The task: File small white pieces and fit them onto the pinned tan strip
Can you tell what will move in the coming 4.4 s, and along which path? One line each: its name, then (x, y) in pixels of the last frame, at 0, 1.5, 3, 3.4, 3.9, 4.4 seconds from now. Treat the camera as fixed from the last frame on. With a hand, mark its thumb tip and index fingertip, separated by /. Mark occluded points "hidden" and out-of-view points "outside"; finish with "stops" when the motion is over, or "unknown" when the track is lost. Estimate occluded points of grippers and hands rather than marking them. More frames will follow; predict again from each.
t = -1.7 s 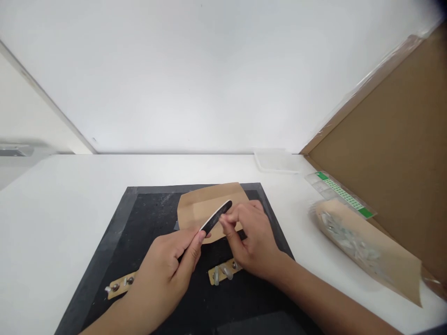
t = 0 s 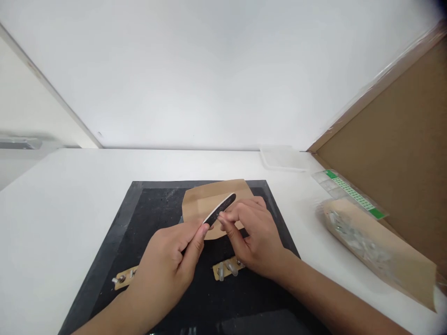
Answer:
small translucent white nail tip: (219, 215) (227, 202) (226, 206) (234, 196) (235, 198) (237, 203)
left hand: (206, 226)/(194, 255) (206, 228)/(196, 253) (205, 229)/(203, 249) (202, 226)/(202, 241) (205, 227)/(215, 216) (203, 228)/(212, 210)
right hand: (228, 208)/(233, 222) (229, 209)/(232, 220) (232, 205)/(234, 217) (235, 198)/(238, 203) (236, 199)/(237, 201) (238, 203)/(240, 201)

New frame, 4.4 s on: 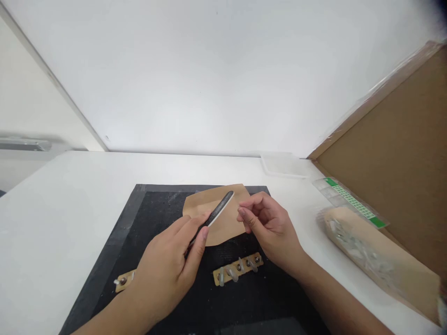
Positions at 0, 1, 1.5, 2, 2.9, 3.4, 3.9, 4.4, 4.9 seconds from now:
black curved nail file: (210, 221) (211, 228) (213, 229) (213, 227) (213, 223) (213, 224) stops
small translucent white nail tip: (238, 208) (232, 216) (230, 220) (228, 219) (230, 210) (229, 211) (221, 220) (224, 216) (226, 216)
left hand: (204, 232)/(213, 215) (209, 234)/(216, 232) (210, 233)/(217, 225) (208, 234)/(218, 228) stops
right hand: (239, 208)/(241, 207) (238, 217)/(234, 217) (237, 222)/(238, 230) (235, 221)/(236, 234) (234, 215)/(234, 228) (235, 214)/(234, 225) (230, 218)/(230, 228) (233, 216)/(231, 227) (233, 216)/(234, 226)

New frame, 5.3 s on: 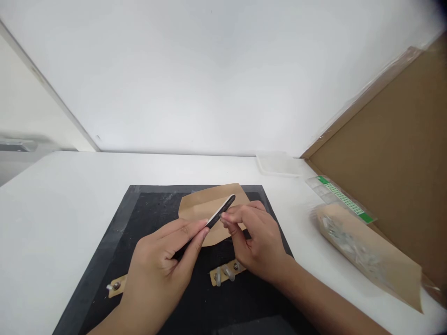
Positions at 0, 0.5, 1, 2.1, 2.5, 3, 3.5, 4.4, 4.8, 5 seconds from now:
small translucent white nail tip: (221, 217) (223, 214) (223, 214) (222, 218) (226, 210) (230, 212) (226, 215) (228, 213) (226, 214) (235, 211)
right hand: (228, 218)/(227, 226) (228, 218)/(230, 221) (226, 218)/(228, 221) (228, 218)/(229, 229) (231, 212)/(230, 215) (234, 214)/(234, 221) (232, 213)/(234, 225) (230, 212)/(237, 224) (232, 213)/(236, 224) (237, 212)/(239, 219)

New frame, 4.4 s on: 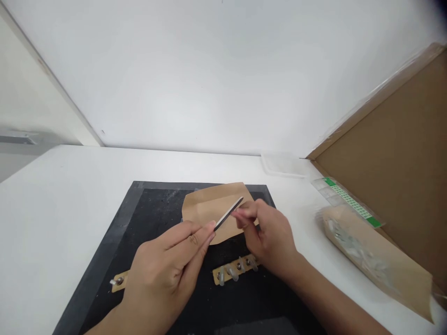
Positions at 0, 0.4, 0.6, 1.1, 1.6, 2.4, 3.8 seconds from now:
black curved nail file: (217, 226) (216, 225) (218, 220) (211, 217) (212, 225) stops
small translucent white nail tip: (233, 213) (232, 214) (240, 212) (240, 210) (228, 217) (222, 224) (224, 220)
left hand: (206, 237)/(219, 231) (206, 236)/(218, 231) (206, 230)/(217, 224) (203, 226)/(208, 209) (209, 230)/(218, 238) (208, 230)/(215, 249) (209, 233)/(221, 238)
right hand: (236, 212)/(242, 225) (237, 213)/(241, 225) (243, 212)/(245, 220) (245, 212)/(245, 215) (237, 217)/(233, 223) (232, 218)/(233, 231) (233, 216)/(235, 227)

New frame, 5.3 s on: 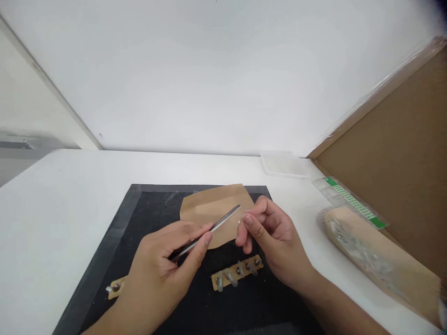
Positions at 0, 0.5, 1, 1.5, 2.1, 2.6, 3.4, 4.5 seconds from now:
black curved nail file: (212, 229) (213, 231) (213, 226) (213, 224) (201, 213) (146, 198) (162, 198) (154, 211)
small translucent white nail tip: (242, 218) (240, 217) (230, 215) (229, 214) (227, 218) (230, 217) (231, 216) (218, 246)
left hand: (208, 238)/(216, 229) (208, 241)/(215, 225) (202, 239)/(204, 244) (203, 238)/(204, 243) (191, 224)/(195, 222) (150, 197)/(145, 194) (155, 199)/(166, 182) (215, 249)/(227, 242)
right hand: (245, 212)/(251, 222) (242, 212)/(251, 223) (238, 218)/(237, 229) (235, 216)/(235, 229) (233, 217)/(238, 230) (236, 217)/(239, 221) (235, 218)/(238, 222) (220, 250)/(229, 262)

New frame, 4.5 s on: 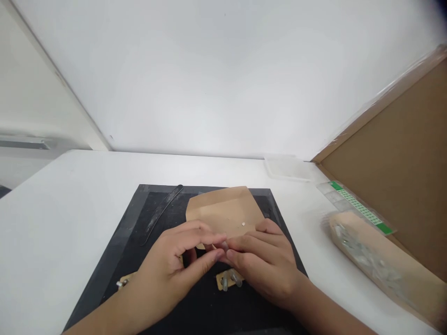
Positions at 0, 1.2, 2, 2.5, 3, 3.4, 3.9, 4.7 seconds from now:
small translucent white nail tip: (224, 246) (226, 254) (267, 239) (269, 263) stops
left hand: (221, 248)/(233, 242) (229, 255)/(224, 249) (224, 267)/(225, 286) (229, 283)/(237, 285) (229, 278)/(235, 283) (229, 284)/(236, 287) (229, 282)/(234, 287) (228, 275)/(238, 282)
right hand: (226, 249)/(235, 261) (221, 280)/(227, 247) (264, 252)/(268, 236) (267, 286)/(270, 258) (266, 288)/(270, 261) (265, 289)/(270, 262) (265, 287)/(269, 260) (269, 286)/(270, 255)

